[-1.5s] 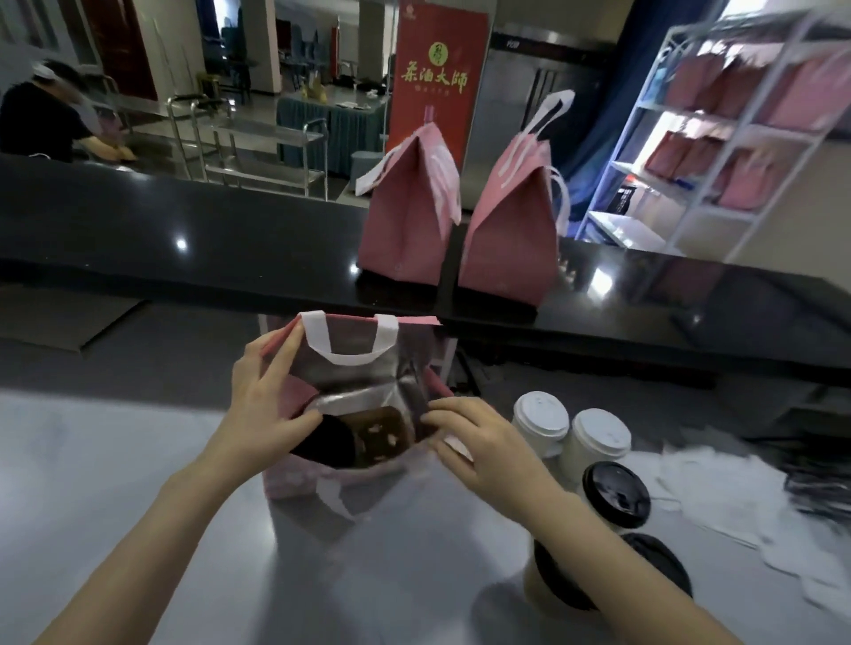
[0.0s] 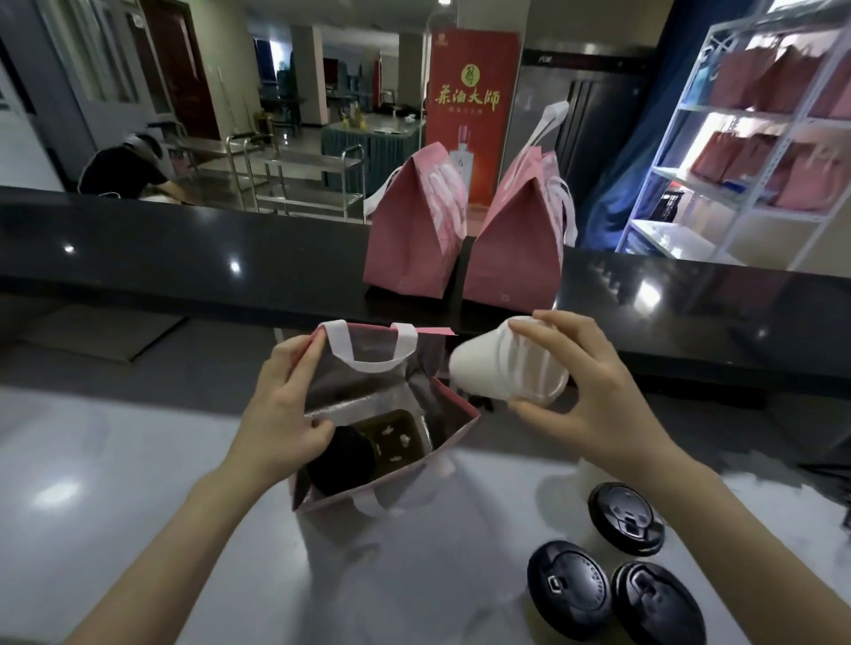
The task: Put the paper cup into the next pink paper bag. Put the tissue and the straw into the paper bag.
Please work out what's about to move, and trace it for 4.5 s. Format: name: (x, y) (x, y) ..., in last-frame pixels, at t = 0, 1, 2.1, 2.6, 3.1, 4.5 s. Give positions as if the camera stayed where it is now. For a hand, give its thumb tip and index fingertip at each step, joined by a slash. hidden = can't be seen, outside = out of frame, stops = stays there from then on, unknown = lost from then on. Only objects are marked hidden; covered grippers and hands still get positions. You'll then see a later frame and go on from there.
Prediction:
pink paper bag with white handles: (372, 423) (366, 425) (348, 412) (345, 442) (334, 435) (334, 435)
paper cup with white lid: (509, 362) (388, 434) (394, 418) stops
left hand: (330, 418)/(322, 331) (298, 434)/(291, 321) (304, 399)/(268, 305) (293, 405)/(262, 334) (416, 365)/(417, 328) (739, 511)/(726, 492)
right hand: (515, 406)/(514, 327) (403, 447)/(375, 407) (346, 457)/(360, 443) (412, 426)/(405, 421) (500, 431)/(496, 422) (754, 512)/(745, 496)

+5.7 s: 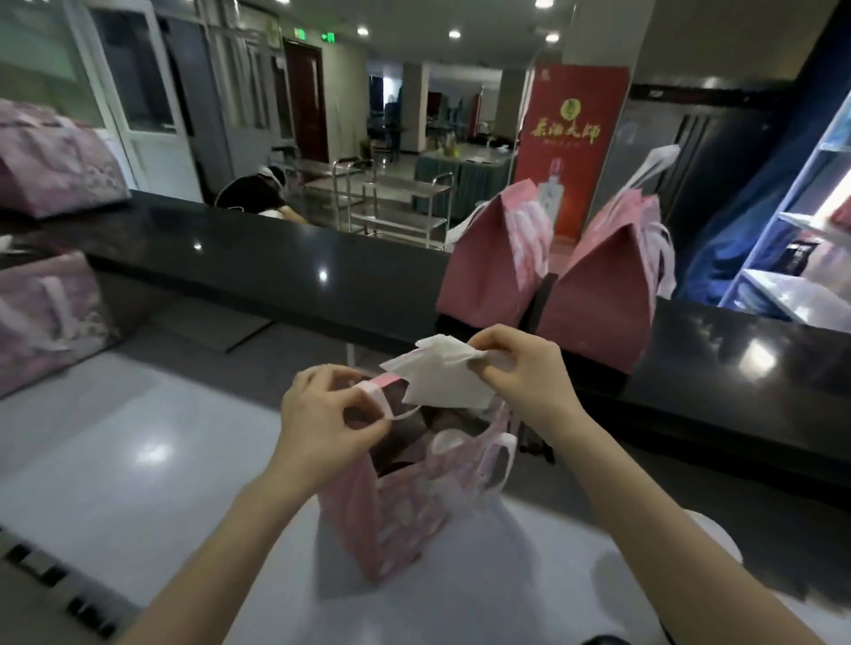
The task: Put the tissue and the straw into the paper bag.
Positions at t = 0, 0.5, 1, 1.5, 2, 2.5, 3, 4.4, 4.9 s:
pink paper bag with white handles: (412, 479) (383, 469) (371, 462) (420, 467) (420, 467) (420, 467) (420, 467) (420, 467) (403, 464)
white tissues: (439, 374) (405, 451) (414, 449) (409, 440) stops
black wrapped straws: hidden hidden hidden hidden hidden hidden outside (424, 386) (390, 375)
left hand: (386, 419)/(381, 411) (358, 448)/(369, 368) (371, 436)/(371, 366) (570, 431)/(580, 426) outside outside outside (390, 419)/(381, 381) (370, 428)/(349, 401)
right hand: (475, 364)/(466, 355) (439, 438)/(423, 435) (427, 418)/(413, 403) (680, 488)/(667, 480) outside outside outside (468, 393)/(446, 382) (444, 383)/(415, 370)

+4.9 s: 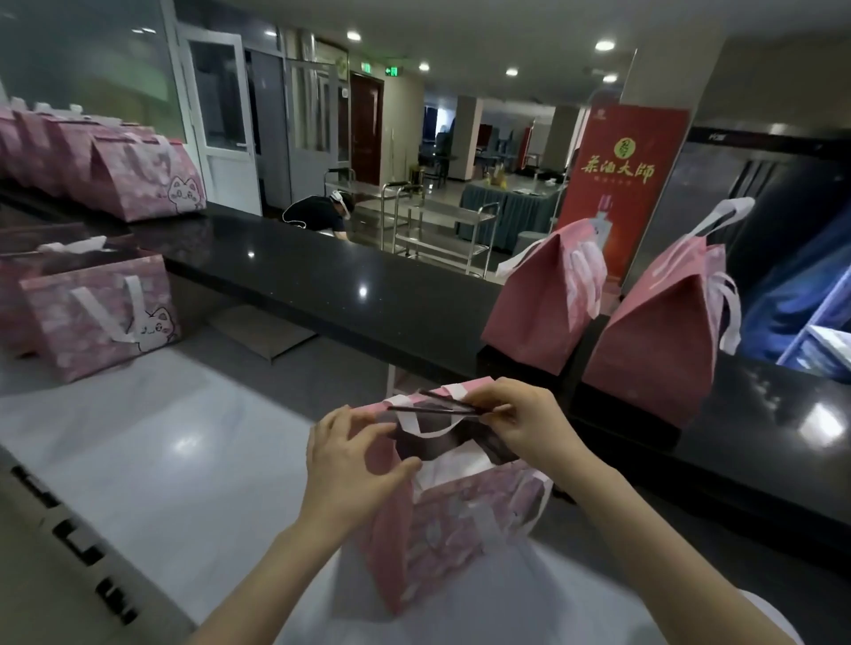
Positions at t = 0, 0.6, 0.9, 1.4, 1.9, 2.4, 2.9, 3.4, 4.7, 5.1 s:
pink paper bag with white handles: (449, 499) (464, 492) (460, 490) (432, 465) (408, 465) (413, 468) (417, 480) stops
black wrapped straws: (439, 404) (438, 470) hidden hidden hidden hidden hidden hidden hidden hidden
left hand: (416, 456)/(396, 426) (391, 488)/(405, 405) (380, 459)/(401, 389) (387, 408)/(409, 367) (386, 426)/(400, 381) (392, 434)/(402, 390) (390, 426)/(392, 421) (387, 425)/(386, 415) (413, 429)/(418, 423) (434, 447)/(444, 428)
right hand: (492, 419)/(465, 403) (487, 454)/(450, 450) (473, 454)/(464, 423) (493, 473)/(485, 385) (474, 460)/(487, 423) (482, 466)/(479, 394) (490, 465)/(496, 445) (510, 469)/(500, 455) (514, 468)/(503, 454) (450, 450)/(456, 431)

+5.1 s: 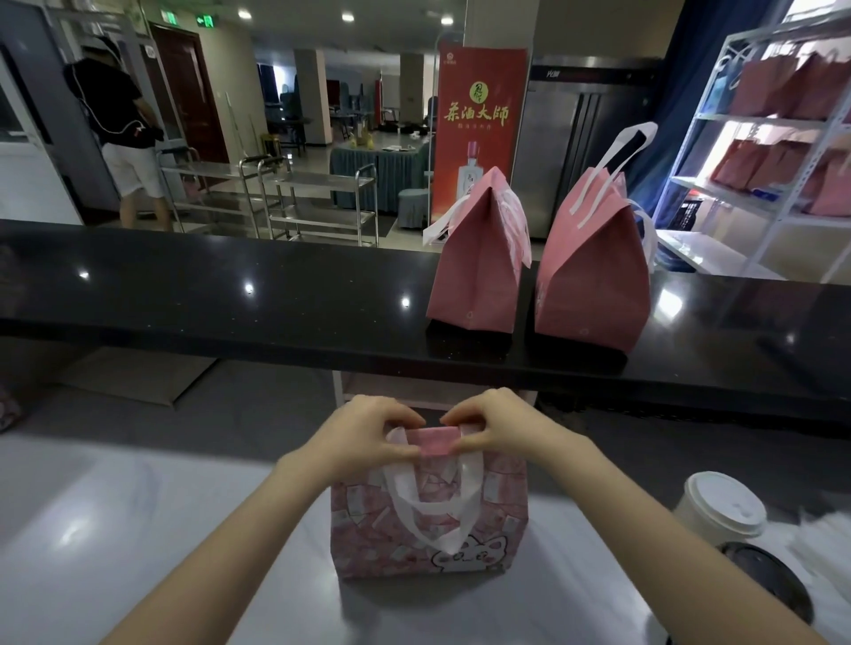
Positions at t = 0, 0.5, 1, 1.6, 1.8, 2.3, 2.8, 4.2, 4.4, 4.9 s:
pink paper bag with white handles: (428, 503) (426, 504) (423, 496) (375, 497) (337, 509) (307, 514) (259, 499) (383, 262) (384, 259) (382, 253)
left hand: (429, 451)/(428, 425) (420, 434)/(423, 427) (352, 443)/(360, 437) (296, 487)/(306, 474) (267, 533)/(271, 521) (286, 630)/(236, 556) (175, 634)/(140, 536) (357, 285)/(339, 236) (357, 284)/(338, 236) (252, 338)/(254, 323)
right hand: (444, 448)/(440, 424) (433, 440)/(430, 432) (471, 425)/(466, 406) (442, 418)/(429, 389) (412, 456)/(408, 414) (339, 637)/(340, 544) (262, 633)/(252, 536) (394, 292)/(409, 239) (396, 291)/(412, 242) (315, 323)/(309, 298)

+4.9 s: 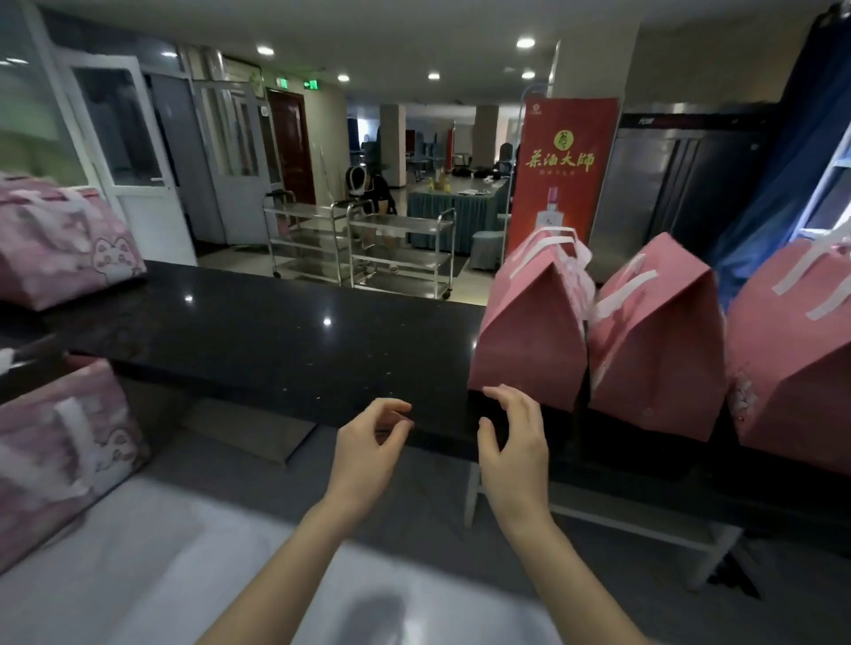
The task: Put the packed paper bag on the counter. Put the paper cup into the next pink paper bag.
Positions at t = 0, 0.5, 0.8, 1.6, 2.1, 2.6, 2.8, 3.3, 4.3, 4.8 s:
pink paper bag with white handles: (60, 459) (60, 459) (60, 459) (96, 483) (354, 593) outside outside outside outside outside
left hand: (407, 425)/(413, 410) outside outside outside outside/(246, 548) outside outside outside/(739, 619) outside outside/(775, 608)
right hand: (486, 419)/(482, 389) (86, 497)/(73, 482) outside (63, 492)/(59, 476) outside outside outside outside outside outside

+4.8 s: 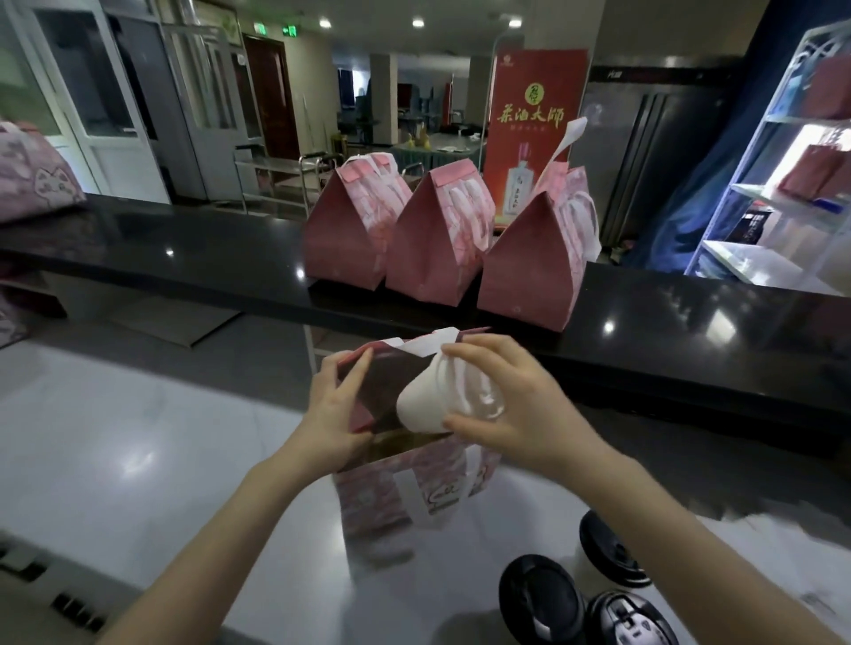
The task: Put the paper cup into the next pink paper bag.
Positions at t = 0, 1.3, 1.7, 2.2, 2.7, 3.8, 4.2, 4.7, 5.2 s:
pink paper bag with white handles: (410, 446) (378, 420) (379, 420) (393, 425) (424, 448) (399, 429) (396, 418) (392, 411) (391, 406)
paper cup with white lid: (445, 395) (366, 452) (364, 450) (383, 463) stops
paper cup with black lid: (612, 549) (612, 549) (612, 549) (612, 549) (613, 548) (433, 426) (426, 431) (422, 428) (419, 424)
left hand: (382, 429)/(370, 348) (321, 438)/(334, 341) (323, 441)/(337, 344) (358, 445)/(352, 348) (381, 468)/(382, 371) (363, 431)/(366, 346) (353, 427)/(362, 341) (346, 416)/(354, 337) (344, 417)/(351, 333)
right hand: (445, 419)/(445, 345) (356, 464)/(344, 421) (352, 457)/(340, 420) (424, 446)/(417, 436) (577, 544)/(589, 494) (423, 445)/(417, 385) (424, 452)/(420, 399) (425, 448)/(420, 403) (419, 442)/(415, 402)

